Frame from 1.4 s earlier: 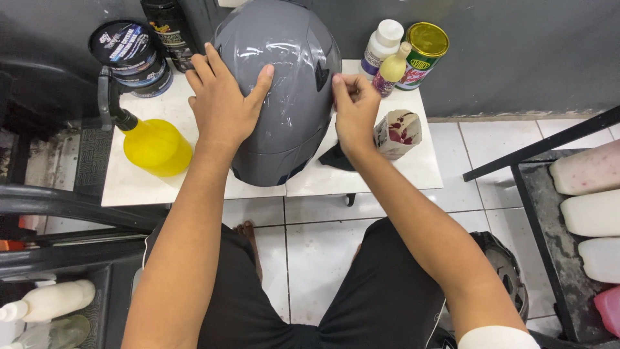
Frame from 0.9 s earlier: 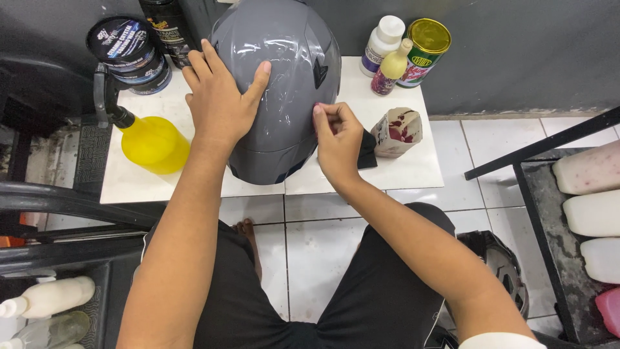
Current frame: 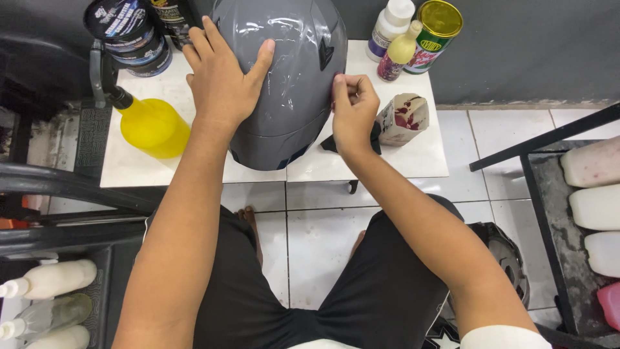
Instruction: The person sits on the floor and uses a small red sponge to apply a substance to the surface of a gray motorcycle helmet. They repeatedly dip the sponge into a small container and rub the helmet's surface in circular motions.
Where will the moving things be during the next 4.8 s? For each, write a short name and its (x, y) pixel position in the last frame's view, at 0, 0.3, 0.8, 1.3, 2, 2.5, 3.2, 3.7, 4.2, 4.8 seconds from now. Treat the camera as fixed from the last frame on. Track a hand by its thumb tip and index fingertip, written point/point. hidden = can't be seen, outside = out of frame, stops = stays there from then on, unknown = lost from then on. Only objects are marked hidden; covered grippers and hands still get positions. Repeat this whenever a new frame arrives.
small red sponge: (335, 95) (334, 95) (339, 89) (333, 90) (332, 85) (336, 74) (383, 81) (397, 114) (386, 123) hidden
left hand: (268, 42)/(204, 19) (266, 41)/(201, 21) (266, 41)/(200, 20) (265, 41)/(200, 20) (264, 41)/(200, 20) (263, 41)/(199, 19) (359, 86)/(359, 25) (396, 146)/(390, 83) (398, 142)/(406, 98) (398, 139)/(406, 101)
right hand: (340, 76)/(336, 86) (338, 79)/(336, 88) (342, 71)/(341, 85) (335, 71)/(329, 75) (331, 66)/(327, 62) (337, 52)/(331, 55) (382, 66)/(378, 68) (401, 118)/(397, 108) (396, 130)/(394, 119) (394, 134)/(392, 124)

